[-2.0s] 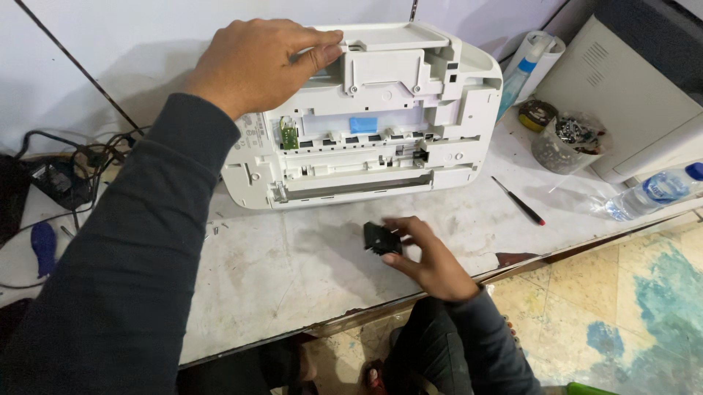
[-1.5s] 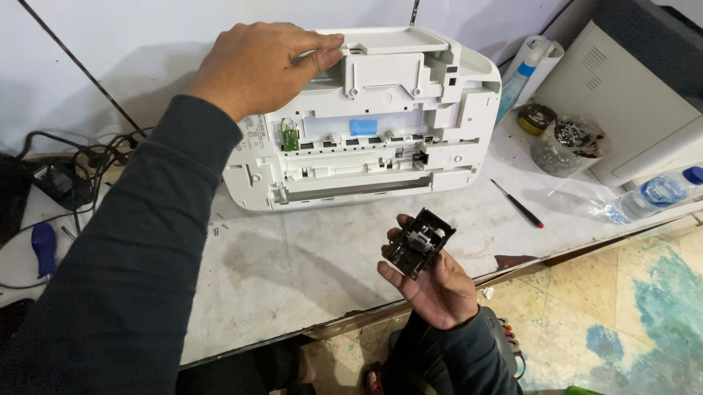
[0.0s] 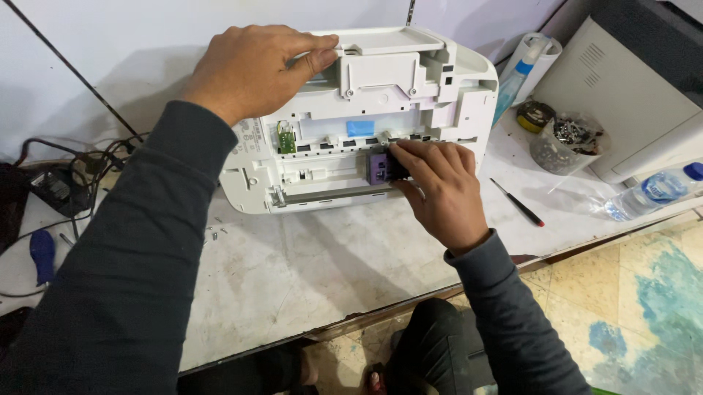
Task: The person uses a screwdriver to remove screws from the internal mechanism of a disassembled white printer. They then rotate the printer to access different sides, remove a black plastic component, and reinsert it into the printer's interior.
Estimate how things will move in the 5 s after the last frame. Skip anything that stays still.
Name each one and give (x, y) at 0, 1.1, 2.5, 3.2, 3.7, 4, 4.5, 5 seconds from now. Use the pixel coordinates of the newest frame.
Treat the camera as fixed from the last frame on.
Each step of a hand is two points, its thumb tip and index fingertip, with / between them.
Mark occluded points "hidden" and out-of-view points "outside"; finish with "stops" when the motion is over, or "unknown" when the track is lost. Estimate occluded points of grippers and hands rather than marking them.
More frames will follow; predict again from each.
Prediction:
thin black screwdriver with red cap: (517, 203) (517, 203) (209, 263) (217, 248) (223, 238) hidden hidden hidden
right hand: (393, 175)/(394, 144) (424, 192)/(426, 180) (213, 267)/(212, 260) (209, 251)/(213, 245) (215, 242)/(222, 242) (206, 258)/(213, 268) (195, 273)/(200, 274) (311, 271)/(305, 269)

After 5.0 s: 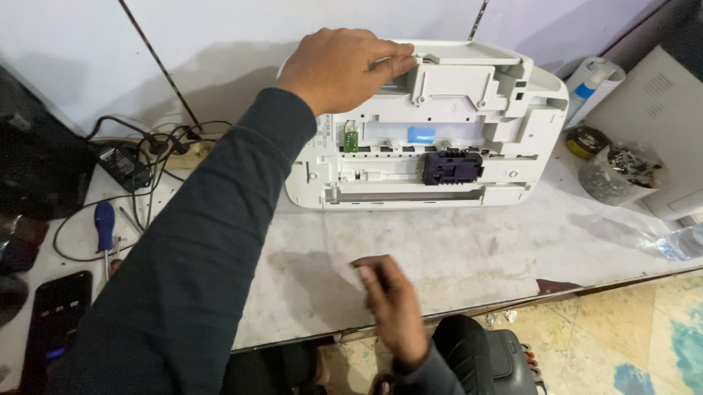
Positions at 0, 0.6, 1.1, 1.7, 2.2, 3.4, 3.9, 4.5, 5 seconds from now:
thin black screwdriver with red cap: hidden (506, 223) (521, 198) (519, 198) (490, 186) (459, 157) (471, 159) (471, 174) (484, 197)
small metal screw: (353, 264) (480, 199) (489, 176) (488, 176) (460, 156) hidden hidden hidden hidden
right hand: (362, 271)/(354, 268) (480, 207)/(484, 204) (487, 187)/(493, 182) (490, 188)/(492, 182) (464, 163)/(468, 157) (446, 155)/(460, 156) (448, 152)/(454, 145) (447, 163)/(457, 148) (473, 208)/(483, 202)

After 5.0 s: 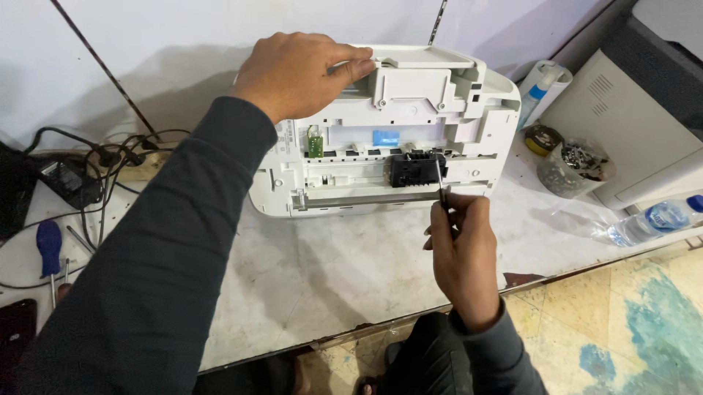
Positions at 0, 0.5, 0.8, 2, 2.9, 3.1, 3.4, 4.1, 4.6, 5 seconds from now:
thin black screwdriver with red cap: (444, 200) (438, 204) (435, 204) (433, 181) (427, 172) (431, 180) (432, 179) (433, 186) (426, 179) (420, 174)
right hand: (435, 210)/(445, 203) (439, 209)/(440, 195) (436, 208)/(438, 195) (439, 192)/(437, 180) (424, 172)/(440, 182) (420, 181)/(445, 188) (422, 177)/(453, 211) (415, 196)/(455, 206) (418, 185)/(452, 199) (426, 178)/(446, 214)

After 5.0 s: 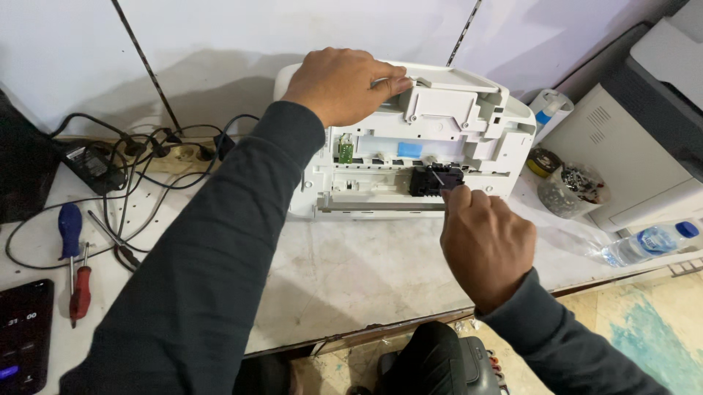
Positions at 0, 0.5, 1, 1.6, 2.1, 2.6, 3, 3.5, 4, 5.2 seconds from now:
thin black screwdriver with red cap: (444, 184) (443, 183) (447, 184) (300, 264) (343, 227) (400, 179) (461, 127) (423, 115) (416, 123) (410, 143)
left hand: (408, 82)/(402, 77) (406, 84)/(400, 77) (406, 82)/(401, 75) (401, 87)/(398, 71) (400, 85)/(396, 69) (385, 76)/(413, 52) (374, 78)/(387, 91) (385, 114)/(389, 104) (389, 101)/(390, 100) (391, 103)/(395, 100)
right hand: (449, 189)/(466, 223) (472, 199)/(463, 215) (451, 191)/(448, 208) (295, 277)/(298, 269) (259, 232)/(266, 232) (276, 264)/(285, 259) (429, 124)/(422, 120) (392, 97)/(390, 116) (402, 114)/(404, 124) (412, 148)/(409, 141)

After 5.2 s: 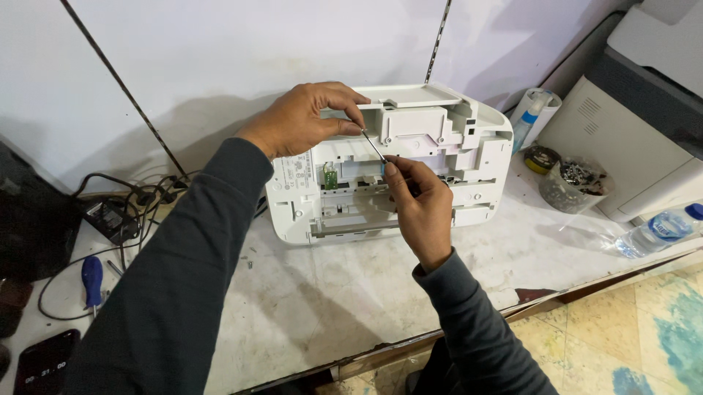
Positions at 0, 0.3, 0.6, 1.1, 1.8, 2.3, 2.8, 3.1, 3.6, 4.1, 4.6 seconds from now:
thin black screwdriver with red cap: (388, 163) (386, 163) (388, 164) (386, 162) (471, 234) (484, 247) (473, 236) (472, 236) (468, 232) (473, 231) (482, 224)
small metal screw: (364, 131) (362, 132) (361, 133) (361, 132) (445, 200) (457, 212) (448, 207) (447, 206) (444, 205) hidden hidden
left hand: (362, 131)/(365, 128) (361, 133)/(363, 132) (362, 134)/(364, 131) (361, 137)/(367, 128) (356, 148)/(366, 100) (356, 148)/(366, 101) (355, 148)/(366, 101) (356, 148)/(367, 102) (356, 148)/(366, 101) (365, 144)/(368, 98) (367, 144)/(373, 98)
right hand: (390, 168)/(388, 162) (388, 165)/(387, 159) (388, 165)/(387, 155) (385, 165)/(386, 155) (469, 243)/(470, 234) (482, 252)/(483, 244) (471, 241)/(473, 233) (471, 239)/(472, 231) (468, 231)/(469, 226) (473, 235)/(480, 225) (474, 225)/(491, 222)

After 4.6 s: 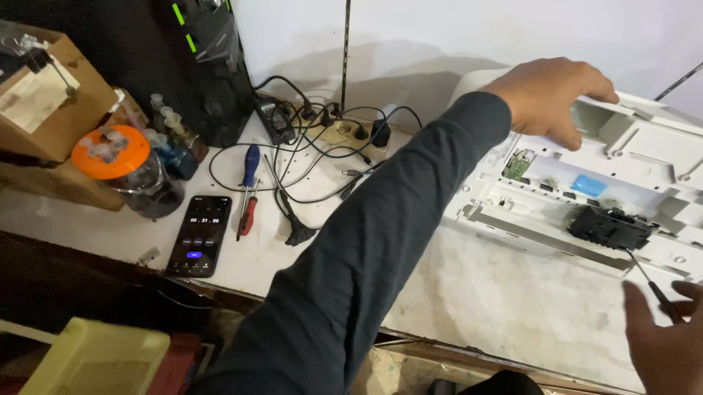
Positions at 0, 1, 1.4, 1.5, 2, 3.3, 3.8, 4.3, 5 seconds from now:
thin black screwdriver with red cap: (655, 289) (655, 289) (650, 279) (656, 287) (647, 279) (641, 278) (648, 282) outside (696, 118)
white printer: (593, 182) (594, 182) (593, 182) (593, 182) (592, 183) (595, 183) (604, 181) (608, 184) (597, 182)
left hand: (575, 147)/(614, 99) (571, 144)/(614, 99) (571, 145)/(614, 99) (571, 145)/(614, 99) (572, 144)/(614, 99) (573, 144)/(613, 97) (582, 145)/(616, 101) (583, 150)/(617, 102) (172, 309)/(175, 303)
right hand: (643, 285)/(669, 292) (645, 287)/(669, 290) (647, 278)/(667, 295) (647, 284)/(663, 291) (646, 279)/(660, 296) (638, 284)/(646, 289) (659, 287)/(623, 288) (650, 143)/outside (632, 140)/(684, 134)

